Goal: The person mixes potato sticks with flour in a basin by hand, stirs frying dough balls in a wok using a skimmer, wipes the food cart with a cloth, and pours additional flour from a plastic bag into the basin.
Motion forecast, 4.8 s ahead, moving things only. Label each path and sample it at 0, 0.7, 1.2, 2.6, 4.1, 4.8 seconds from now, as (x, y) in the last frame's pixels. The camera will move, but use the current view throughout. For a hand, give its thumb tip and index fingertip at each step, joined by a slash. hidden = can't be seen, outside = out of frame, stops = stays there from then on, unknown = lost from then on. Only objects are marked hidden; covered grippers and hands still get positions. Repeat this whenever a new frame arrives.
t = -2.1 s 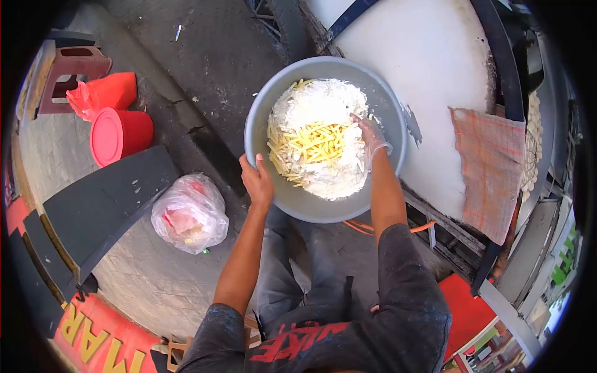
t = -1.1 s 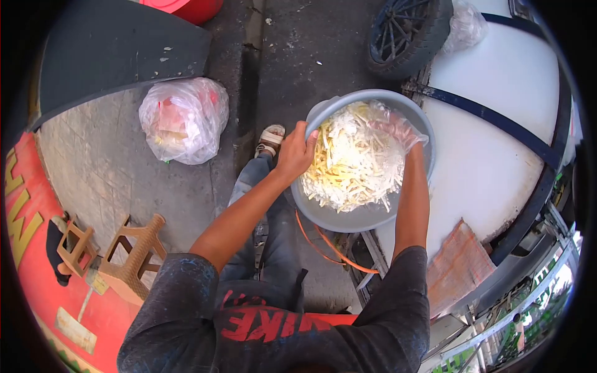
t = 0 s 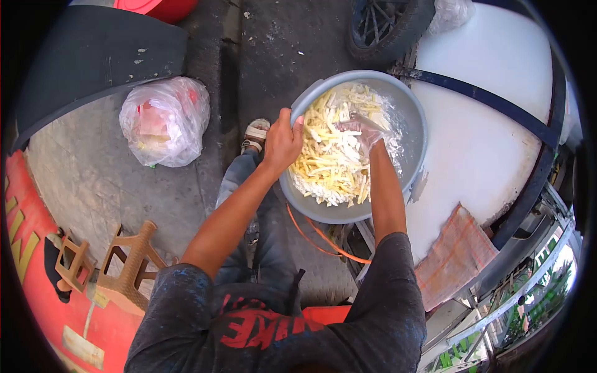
pile of floured potato sticks: (336, 149) (337, 165) (339, 154) (339, 153) (343, 163) (355, 151)
right hand: (348, 121)/(344, 120) (304, 154)/(312, 143) (345, 127)/(362, 119) (379, 158)/(375, 153) (329, 191)/(334, 173) (310, 162)/(335, 135)

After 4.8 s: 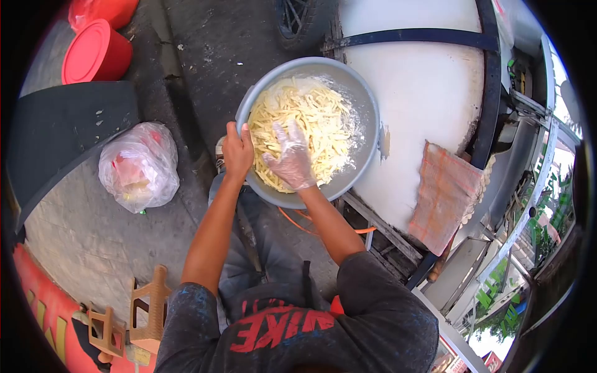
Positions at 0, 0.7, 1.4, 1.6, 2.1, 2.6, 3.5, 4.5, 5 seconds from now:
pile of floured potato sticks: (303, 131) (291, 129) (294, 140) (293, 140) (297, 137) (297, 139) (291, 133) stops
left hand: (246, 125)/(239, 128) (246, 119)/(241, 124) (245, 120)/(239, 124) (244, 124)/(240, 129) (246, 121)/(241, 126) (261, 94)/(248, 83) (247, 123)/(240, 114) stops
right hand: (267, 155)/(281, 123) (296, 115)/(294, 111) (255, 124)/(258, 116) (280, 163)/(280, 144) (281, 116)/(289, 95) (332, 160)/(324, 154) (330, 72)/(309, 72) (290, 104)/(296, 95) (296, 91)/(299, 65)

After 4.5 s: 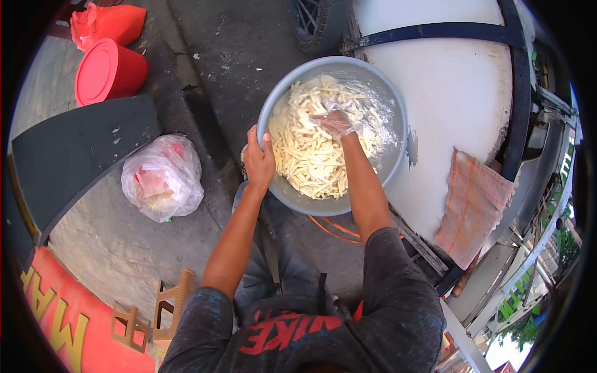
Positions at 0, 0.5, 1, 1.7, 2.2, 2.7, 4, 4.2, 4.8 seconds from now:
pile of floured potato sticks: (319, 141) (317, 143) (332, 143) (329, 143) (325, 147) (314, 139) (324, 149) (323, 148) (315, 147)
right hand: (311, 111)/(317, 101) (316, 98)/(318, 69) (298, 178)/(297, 164) (286, 152)/(294, 129) (363, 160)/(367, 151) (328, 120)/(327, 113) (360, 136)/(360, 121) (347, 119)/(343, 114) (343, 161)/(347, 149)

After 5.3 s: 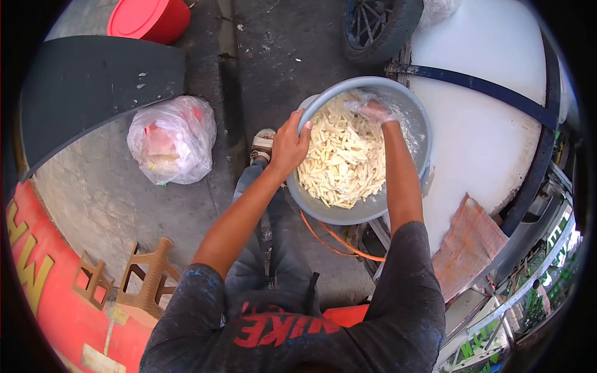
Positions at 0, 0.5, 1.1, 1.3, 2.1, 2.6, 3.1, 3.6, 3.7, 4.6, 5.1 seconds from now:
gray plastic basin: (360, 150) (364, 151) (376, 157) (378, 159) (380, 162) (379, 153) (372, 151) (368, 152) (369, 152) (377, 160) (368, 153)
pile of floured potato sticks: (342, 154) (359, 155) (360, 152) (368, 157) (369, 159) (329, 142) (353, 149) (342, 163) (349, 165) (355, 158) (341, 142)
left hand: (309, 123)/(305, 113) (310, 120)/(304, 111) (317, 120)/(307, 110) (317, 123)/(308, 113) (315, 125)/(306, 114) (320, 121)/(310, 112) (313, 121)/(306, 110) (312, 120)/(304, 110) (314, 121)/(308, 111) (324, 114)/(318, 101) (316, 118)/(308, 105)
right hand: (342, 112)/(345, 93) (329, 189)/(330, 171) (339, 133)/(342, 128) (328, 180)/(341, 159) (357, 172)/(362, 157) (353, 133)/(352, 127) (374, 140)/(381, 105) (308, 136)/(307, 138) (325, 162)/(323, 157) (357, 186)/(380, 181) (363, 153)/(354, 146)

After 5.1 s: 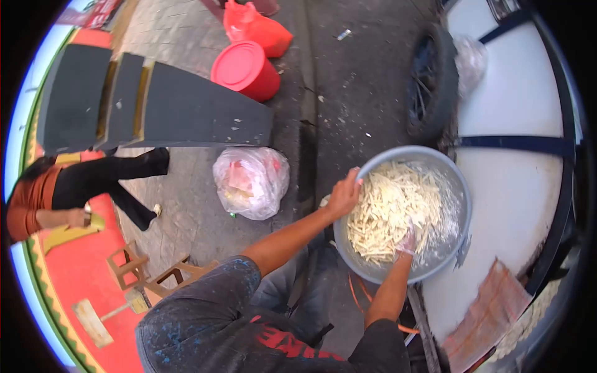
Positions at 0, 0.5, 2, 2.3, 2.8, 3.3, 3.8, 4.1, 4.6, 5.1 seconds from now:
gray plastic basin: (403, 214) (399, 224) (401, 229) (401, 229) (401, 229) (403, 223) (406, 211) (403, 222) (407, 197) (402, 218)
pile of floured potato sticks: (392, 211) (393, 215) (399, 203) (397, 208) (395, 207) (395, 209) (389, 197) (393, 213) (391, 193) (391, 217)
right hand: (409, 221)/(403, 216) (399, 227)/(410, 213) (406, 224)/(410, 218) (404, 231)/(408, 228) (395, 229)/(403, 224) (433, 235)/(428, 227) (412, 207)/(411, 200) (410, 238)/(420, 225) (413, 184)/(409, 177) (395, 228)/(402, 216)

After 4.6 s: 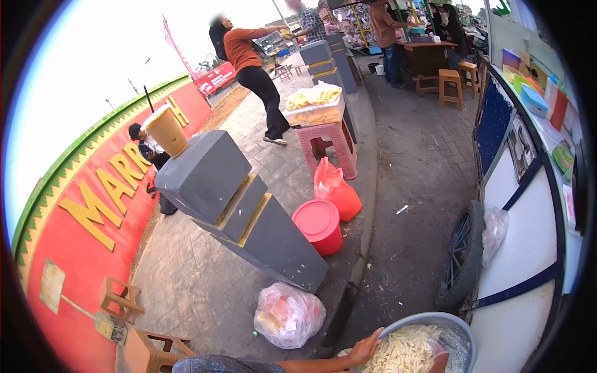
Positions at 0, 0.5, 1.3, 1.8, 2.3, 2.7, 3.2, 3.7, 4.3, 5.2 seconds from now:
gray plastic basin: (420, 350) (412, 366) (413, 369) (416, 365) (413, 369) (414, 367) (414, 366) (413, 366) (413, 369) (415, 371)
pile of floured potato sticks: (407, 351) (402, 365) (405, 366) (399, 364) (403, 363) (403, 362) (402, 365) outside (401, 370) (403, 372)
left hand: (380, 341)/(381, 326) (378, 342)/(380, 327) (362, 340)/(362, 323) (380, 341)/(382, 329) (374, 347)/(376, 336) stops
right hand: (428, 343)/(427, 338) outside/(412, 365) outside/(403, 370) (431, 364)/(427, 361) outside/(422, 366) outside/(389, 365) (431, 337)/(435, 333) outside/(386, 372) (384, 369)/(402, 356) outside

